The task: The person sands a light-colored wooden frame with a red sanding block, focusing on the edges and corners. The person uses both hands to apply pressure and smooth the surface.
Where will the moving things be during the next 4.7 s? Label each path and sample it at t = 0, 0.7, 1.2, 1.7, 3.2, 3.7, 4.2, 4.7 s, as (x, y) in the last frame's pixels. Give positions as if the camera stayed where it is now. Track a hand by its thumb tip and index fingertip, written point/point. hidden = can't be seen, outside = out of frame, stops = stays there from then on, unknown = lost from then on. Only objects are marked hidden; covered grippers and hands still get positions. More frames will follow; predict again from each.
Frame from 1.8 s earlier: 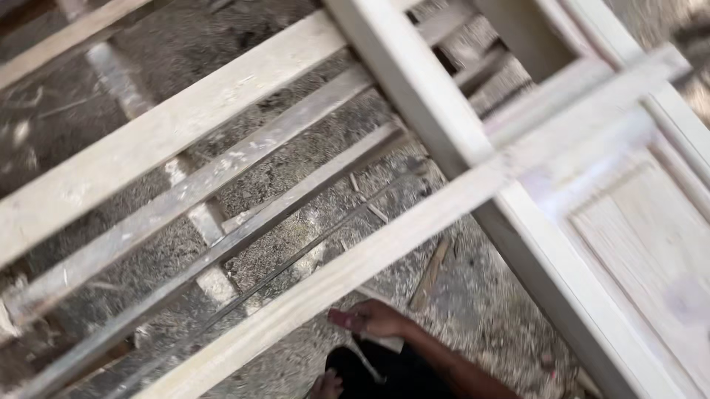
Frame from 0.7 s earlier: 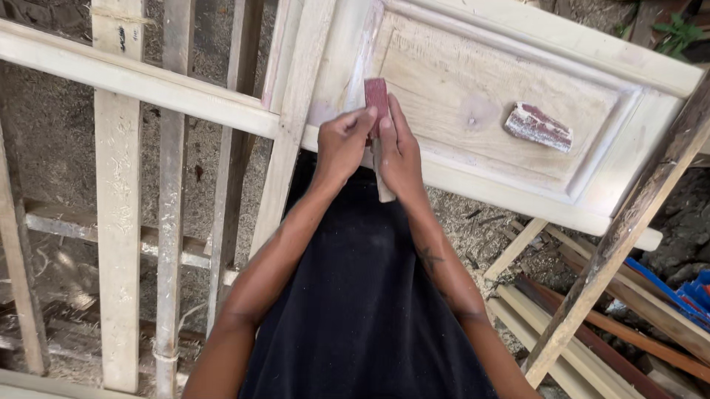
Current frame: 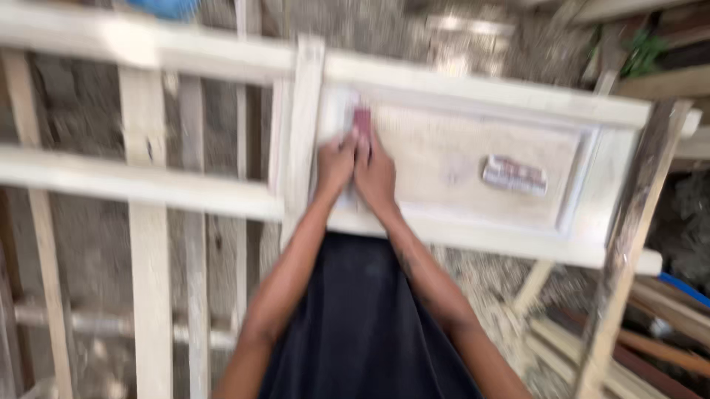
red sandpaper-wrapped wooden sanding block: (362, 127) (346, 126) (352, 98) (350, 96) (347, 77) (352, 73) (351, 77) (353, 80)
left hand: (355, 133)/(361, 145) (342, 130)/(349, 142) (345, 104)/(343, 100) (339, 88)/(339, 85) (344, 87)/(340, 73) (354, 92)/(347, 86) (354, 96)/(344, 71) (354, 102)/(346, 76)
right hand: (363, 143)/(370, 126) (345, 136)/(358, 114) (348, 109)/(362, 90) (350, 118)/(363, 106) (339, 98)/(356, 83) (341, 99)/(359, 80) (345, 99)/(351, 89) (337, 114)/(355, 94)

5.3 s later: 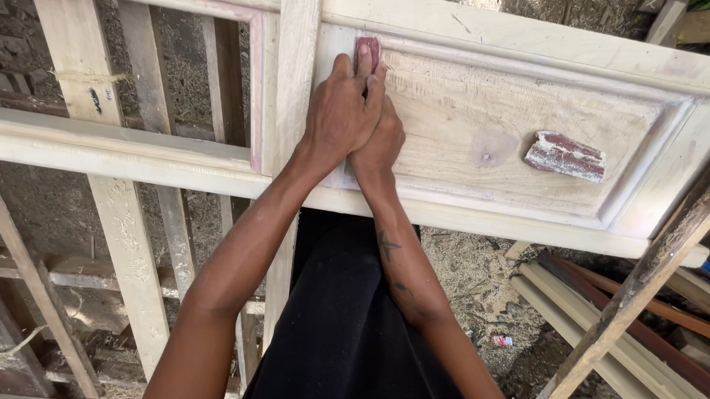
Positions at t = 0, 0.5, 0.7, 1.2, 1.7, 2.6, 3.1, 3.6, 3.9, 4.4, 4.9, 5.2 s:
red sandpaper-wrapped wooden sanding block: (368, 59) (372, 66) (373, 46) (368, 69) (371, 52) (364, 73) (368, 56) (361, 74) (367, 53) (355, 91) (349, 134) (347, 145)
left hand: (377, 81)/(361, 92) (382, 72)/(361, 94) (381, 64)/(361, 91) (384, 70)/(358, 95) (387, 76)/(367, 105) (383, 88)/(367, 94) (382, 79)/(370, 87) (377, 87)/(364, 99) (381, 77)/(366, 88) (371, 105)/(359, 108) (346, 156)/(344, 157) (342, 161)/(348, 168)
right hand: (351, 108)/(367, 88) (352, 97)/(371, 71) (354, 99)/(370, 80) (352, 101)/(369, 69) (348, 108)/(373, 77) (355, 106)/(380, 72) (354, 105)/(380, 70) (352, 111)/(373, 76) (348, 111)/(378, 73) (342, 127)/(364, 95) (352, 153)/(360, 125) (351, 160)/(356, 132)

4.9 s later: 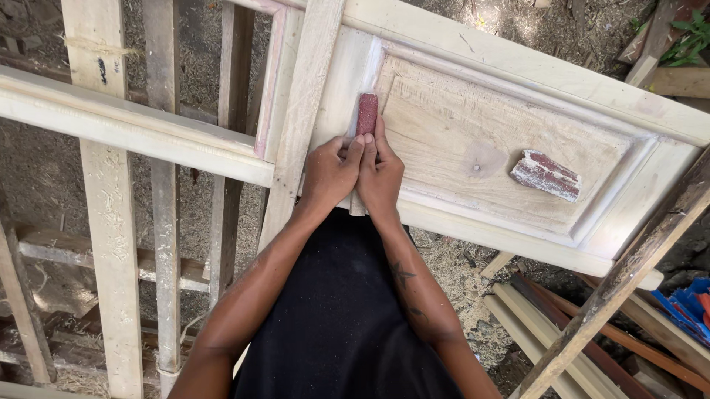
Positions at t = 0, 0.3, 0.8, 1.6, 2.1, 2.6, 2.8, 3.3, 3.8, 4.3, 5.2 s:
red sandpaper-wrapped wooden sanding block: (366, 122) (363, 132) (359, 161) (354, 185) (364, 125) (376, 110) (376, 107) (367, 103) (368, 96) (376, 82) (376, 80)
left hand: (362, 141)/(357, 143) (358, 145)/(360, 154) (353, 173)/(358, 172) (346, 187)/(348, 170) (360, 112)/(366, 111) (372, 103)/(377, 103) (374, 102)/(377, 105) (364, 95)/(362, 107) (370, 89)/(349, 80) (376, 78)/(359, 79) (383, 70)/(361, 72)
right hand: (367, 139)/(377, 115) (365, 146)/(372, 121) (369, 154)/(359, 155) (356, 197)/(359, 181) (367, 153)/(375, 140) (376, 133)/(372, 117) (373, 123)/(369, 115) (365, 118)/(350, 132) (354, 118)/(353, 123) (357, 109)/(358, 107) (363, 92)/(366, 97)

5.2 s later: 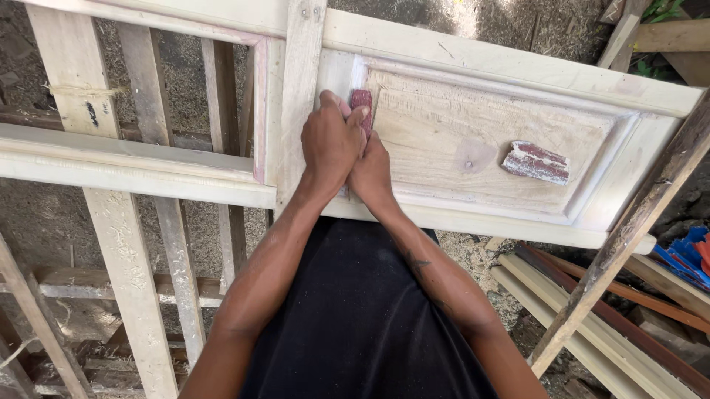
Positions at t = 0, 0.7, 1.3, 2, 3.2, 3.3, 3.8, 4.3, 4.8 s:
red sandpaper-wrapped wooden sanding block: (362, 114) (364, 96) (368, 90) (377, 94) (398, 55) (412, 59) (400, 54) (399, 55) (408, 50)
left hand: (367, 107)/(346, 110) (368, 93)/(339, 90) (369, 91)/(358, 67) (373, 84)/(370, 100) (394, 58)/(402, 75) (407, 58)/(411, 74) (393, 54)/(402, 73) (397, 57)/(406, 73) (403, 56)/(413, 72)
right hand: (350, 127)/(353, 127) (360, 108)/(354, 116) (364, 108)/(357, 117) (385, 116)/(392, 101) (433, 73)/(417, 45) (444, 74)/(429, 46) (430, 69)/(412, 41) (419, 70)/(406, 46) (433, 72)/(419, 45)

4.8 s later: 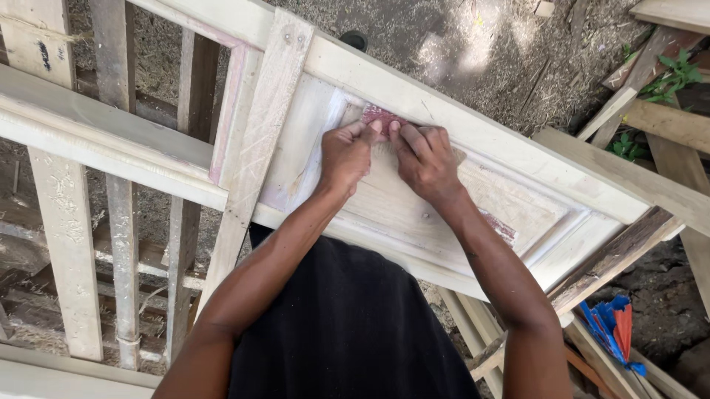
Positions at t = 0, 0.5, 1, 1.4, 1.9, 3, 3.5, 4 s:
red sandpaper-wrapped wooden sanding block: (384, 123) (375, 119) (359, 116) (362, 121) (374, 134) (364, 154) (374, 212) (336, 212)
left hand: (378, 126)/(385, 142) (373, 120)/(381, 136) (357, 111)/(366, 131) (360, 117)/(368, 135) (371, 128)/(380, 143) (365, 150)/(366, 155) (371, 199)/(370, 208) (331, 209)/(332, 208)
right hand: (402, 149)/(392, 127) (397, 145)/(386, 122) (384, 139)/(372, 115) (380, 141)/(368, 124) (388, 151)/(378, 136) (383, 188)/(378, 171) (383, 259)/(392, 222) (323, 244)/(339, 219)

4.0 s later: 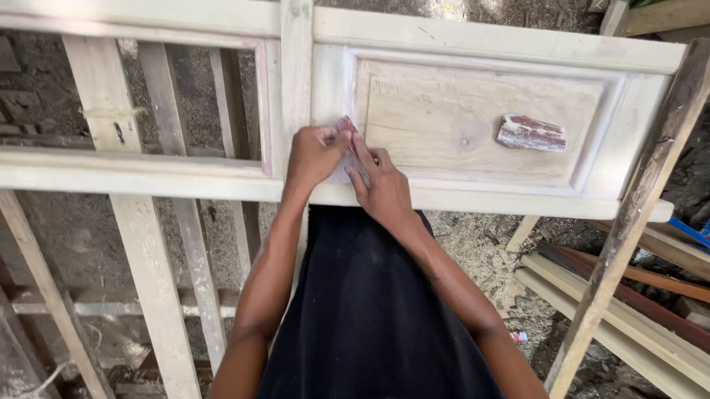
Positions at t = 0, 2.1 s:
red sandpaper-wrapped wooden sanding block: (351, 136) (321, 98)
left hand: (346, 136)/(346, 141) (260, 14)/(260, 36)
right hand: (349, 171)/(355, 134) (320, 107)/(330, 78)

